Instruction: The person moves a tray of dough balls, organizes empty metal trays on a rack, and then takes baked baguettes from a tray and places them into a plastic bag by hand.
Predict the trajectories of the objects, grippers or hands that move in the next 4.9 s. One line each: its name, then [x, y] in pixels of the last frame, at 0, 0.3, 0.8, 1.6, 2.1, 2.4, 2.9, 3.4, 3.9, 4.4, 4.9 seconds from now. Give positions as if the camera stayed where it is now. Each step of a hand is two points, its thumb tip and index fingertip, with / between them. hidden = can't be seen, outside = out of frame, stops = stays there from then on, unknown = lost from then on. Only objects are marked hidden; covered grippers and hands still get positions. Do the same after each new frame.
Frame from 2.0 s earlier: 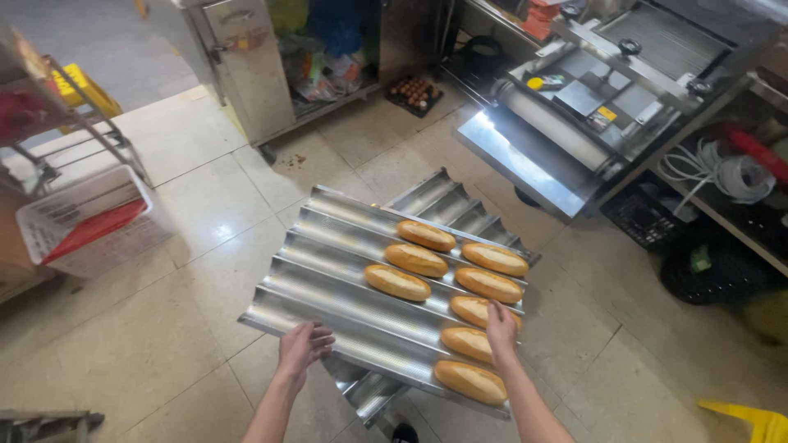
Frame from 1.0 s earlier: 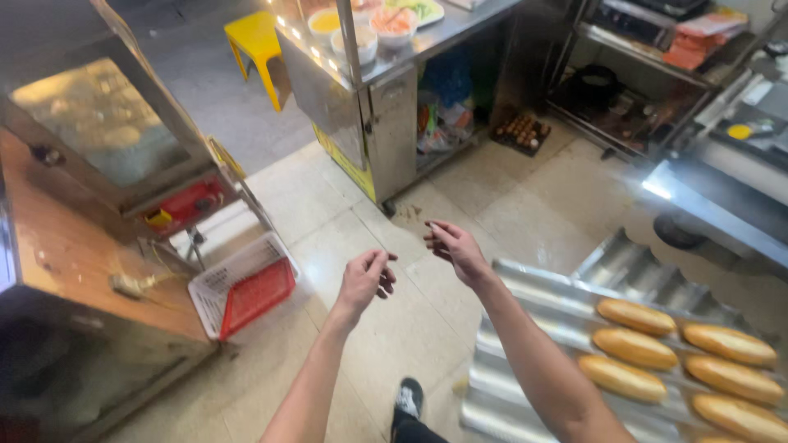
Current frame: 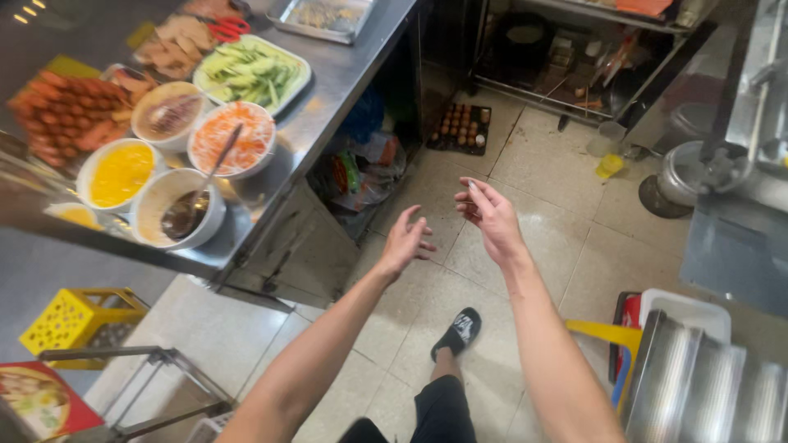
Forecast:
yellow plastic bag: [454, 403] [454, 403] [454, 403] [422, 142] [672, 155] outside outside outside hidden outside outside
left hand: [421, 227]/[417, 214] [372, 186]/[366, 176] [348, 152]/[339, 145] [444, 186]/[451, 192] [545, 189]/[555, 216] [710, 263]/[721, 246] outside outside outside outside outside
right hand: [473, 191]/[462, 185] [429, 168]/[421, 164] [415, 167]/[409, 166] [462, 154]/[459, 154] [765, 192]/[713, 168] outside outside outside outside outside outside

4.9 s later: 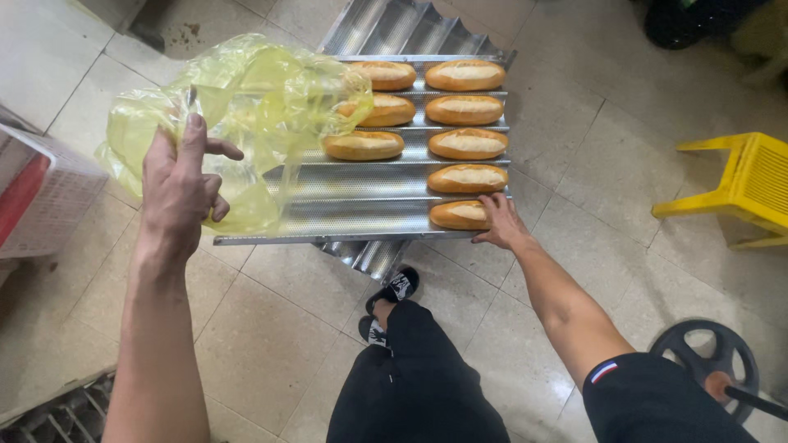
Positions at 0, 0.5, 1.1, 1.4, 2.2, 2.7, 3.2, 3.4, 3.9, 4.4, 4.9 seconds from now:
yellow plastic bag: [240, 129] [290, 157] [324, 151] [314, 156] [311, 161] [314, 159] [316, 154] [316, 156] [295, 164] [250, 176] [249, 170]
baked baguette: [461, 215] [462, 201] [448, 203] [445, 169] [299, 173] [314, 165] [319, 154] [316, 158] [295, 192] [218, 192] [216, 182]
baked baguette: [467, 180] [467, 180] [463, 155] [465, 137] [317, 139] [333, 122] [331, 119] [329, 124] hidden hidden hidden
baked baguette: [468, 144] [468, 144] [468, 144] [468, 144] [453, 136] [444, 144] [440, 137] [436, 143] [305, 172] [255, 184] [252, 179]
baked baguette: [464, 110] [464, 110] [464, 110] [464, 110] [464, 110] [464, 110] [456, 89] [452, 95] [302, 135] [242, 147] [243, 137]
baked baguette: [376, 111] [376, 111] [376, 111] [376, 111] [376, 111] [376, 111] [376, 111] [376, 111] [376, 111] [376, 111] [353, 106]
left hand: [192, 120]/[192, 109] [186, 138]/[179, 77] [258, 143]/[237, 119] [248, 142]/[225, 141] [254, 158]/[238, 131] [252, 161]/[258, 141] [254, 161]/[234, 130] [249, 163]/[229, 133] [236, 163]/[222, 132] [153, 209]/[174, 182] [161, 199]/[182, 174]
right hand: [476, 240]/[484, 194] [479, 225]/[477, 183] [471, 222]/[455, 188] [464, 200]/[453, 165] [457, 155]/[463, 116] [466, 163]/[463, 124] [463, 156]/[452, 123] [457, 161]/[447, 125] [329, 172]/[314, 156] [374, 164]/[373, 126] [376, 160]/[370, 127]

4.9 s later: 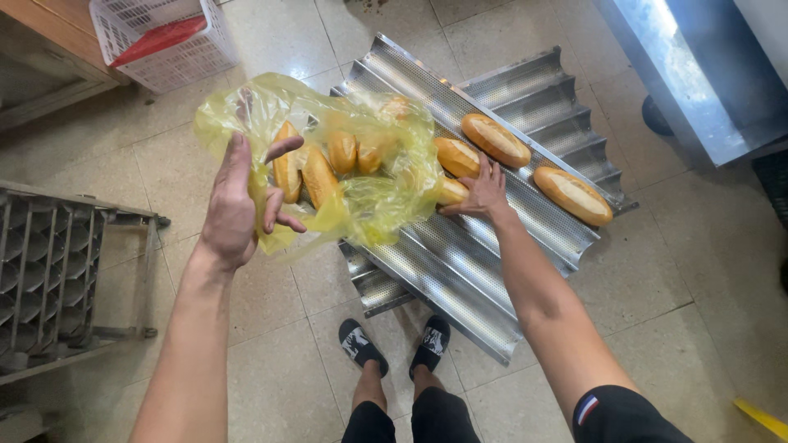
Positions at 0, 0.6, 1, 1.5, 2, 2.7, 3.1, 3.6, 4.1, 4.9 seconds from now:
yellow plastic bag: [326, 160] [353, 162] [364, 149] [372, 135] [370, 136] [379, 138] [377, 141] [377, 137] [382, 141] [397, 107]
baked baguette: [320, 178] [328, 181] [348, 171] [376, 156] [395, 154] [409, 160] [407, 164] [404, 160] [380, 165] hidden
baked baguette: [441, 188] [473, 156] [357, 153] [399, 119] [418, 115] [434, 122] [431, 125] [427, 121] [404, 128] hidden
baked baguette: [457, 158] [485, 149] [378, 141] [436, 124] [455, 124] [466, 133] [462, 134] [460, 128] [437, 134] hidden
baked baguette: [496, 140] [496, 140] [496, 140] [496, 137] [493, 132] [545, 213] [541, 213] [538, 205] [511, 173] [408, 134]
baked baguette: [573, 196] [573, 196] [573, 196] [573, 196] [573, 196] [569, 187] [561, 186] [566, 180] [530, 157] [454, 164]
left hand: [233, 135]/[270, 120] [277, 123]/[297, 93] [337, 110]/[365, 84] [321, 102]/[369, 100] [320, 101]/[349, 84] [346, 102]/[366, 87] [344, 103]/[365, 91] [344, 105]/[364, 90] [311, 100]/[353, 90] outside
right hand: [440, 212]/[456, 179] [479, 207]/[484, 166] [378, 174]/[381, 137] [492, 166]/[521, 136] [487, 168]/[515, 141] [553, 245]/[566, 218] [549, 244]/[561, 215] [541, 235]/[560, 209] [526, 211]/[521, 184] [526, 65]/[536, 56]

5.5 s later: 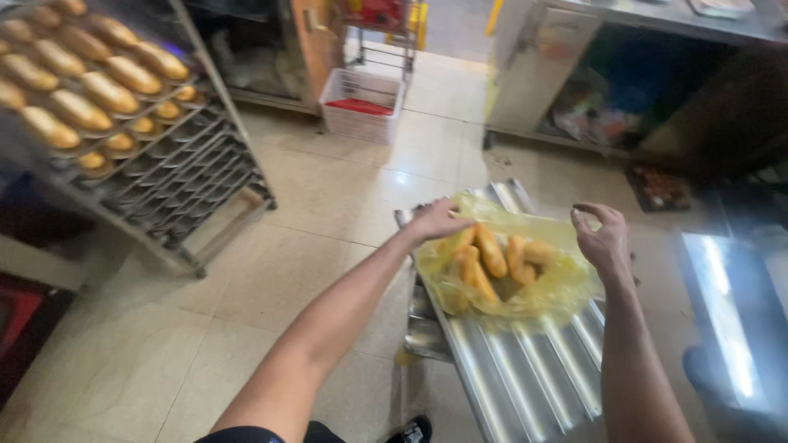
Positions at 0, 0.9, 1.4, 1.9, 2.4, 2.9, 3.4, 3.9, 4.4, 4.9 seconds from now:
yellow plastic bag: [507, 265] [549, 279] [549, 279] [549, 279] [549, 279] [549, 279] [549, 279] [549, 279] [549, 279] [526, 270]
perforated metal baguette tray: [86, 80] [86, 80] [116, 113] [135, 147] [262, 210] [530, 291] outside outside outside outside
baked baguette: hidden hidden hidden [93, 179] [233, 272] [448, 325] outside outside outside outside
baked baguette: hidden hidden hidden [125, 155] [276, 244] [511, 321] outside outside outside outside
baked baguette: hidden hidden hidden [36, 131] [163, 190] [430, 169] [670, 336] [640, 390] [631, 384] [635, 394]
baked baguette: hidden hidden hidden [58, 109] [199, 166] [484, 167] [728, 363] [680, 422] [670, 416] [677, 426]
baked baguette: hidden hidden hidden [90, 93] [236, 147] [535, 167] [773, 383] outside outside outside
left hand: [471, 225]/[460, 210] [66, 224]/[89, 214] [45, 218]/[65, 213] [83, 211]/[112, 227] [187, 231]/[208, 229] [425, 242]/[441, 239] [636, 400]/[616, 394] [595, 436]/[566, 435] [505, 352]/[578, 345] [494, 247]/[491, 243]
right hand: [572, 215]/[575, 208] [177, 149]/[175, 158] [173, 125]/[168, 137] [265, 190]/[262, 200] [448, 316]/[442, 322] outside outside outside outside outside

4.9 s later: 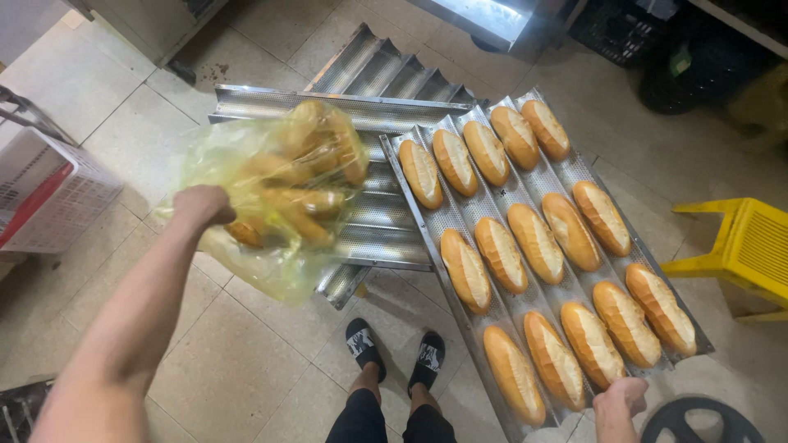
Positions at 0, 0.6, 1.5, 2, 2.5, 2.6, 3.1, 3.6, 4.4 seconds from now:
yellow plastic bag: [273, 191] [321, 202] [263, 236] [224, 250] [63, 365] [32, 397] [12, 363] [20, 302] [111, 389]
perforated metal baguette tray: [539, 252] [542, 257] [361, 181] [365, 178] [372, 174] [377, 173] [355, 170] stops
baked baguette: [465, 269] [456, 268] [325, 208] [331, 200] [328, 214] [334, 221] [329, 236] [329, 236] [261, 242]
baked baguette: [501, 255] [493, 253] [355, 179] [357, 170] [352, 181] [355, 185] [348, 198] [348, 200] [280, 225]
baked baguette: [420, 174] [424, 169] [212, 132] [194, 148] [216, 170] [227, 178] [201, 196] stops
baked baguette: [454, 161] [457, 160] [253, 112] [243, 125] [253, 138] [257, 143] [239, 154] stops
baked baguette: [486, 153] [488, 152] [283, 97] [271, 107] [276, 115] [278, 117] [260, 126] stops
left hand: [228, 213]/[224, 211] [421, 223]/[408, 216] [258, 178]/[271, 182] [213, 238]/[221, 258] outside outside outside outside outside
right hand: [644, 383]/[628, 383] [645, 397]/[625, 402] [509, 224]/[501, 222] [510, 192]/[502, 195] [500, 191]/[495, 193] [500, 194]/[496, 197] [391, 216]/[401, 192] [357, 221]/[377, 191] [270, 260]/[280, 240]

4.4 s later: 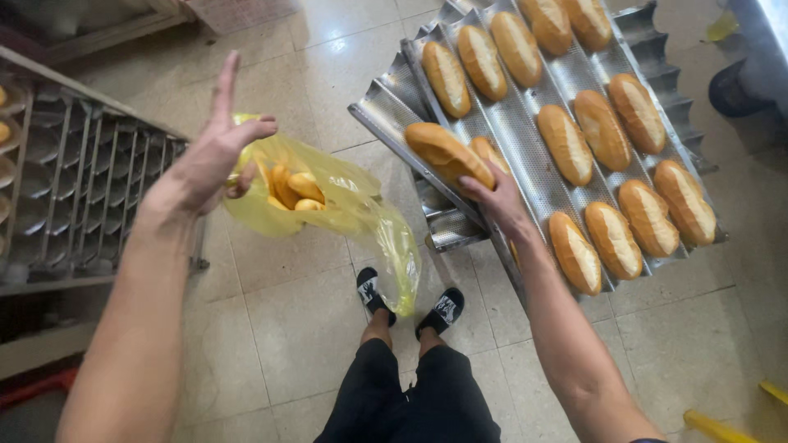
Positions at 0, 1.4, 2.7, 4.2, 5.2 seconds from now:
yellow plastic bag: [323, 203] [332, 176] [316, 93] [333, 61] [355, 54]
baked baguette: [448, 155] [354, 155] [314, 94] hidden hidden
baked baguette: [490, 158] [351, 170] [321, 96] hidden hidden
baked baguette: [446, 79] [446, 79] [322, 106] [330, 106] hidden
baked baguette: [481, 62] [481, 62] [481, 62] [333, 122] [341, 139]
baked baguette: [516, 48] [516, 48] [516, 48] [518, 36] outside
left hand: [269, 127]/[224, 54] [254, 51]/[254, 44] outside outside outside
right hand: [461, 181]/[467, 166] [365, 166]/[377, 132] [376, 103]/[385, 80] [506, 71]/[549, 48] [535, 40]/[581, 11]

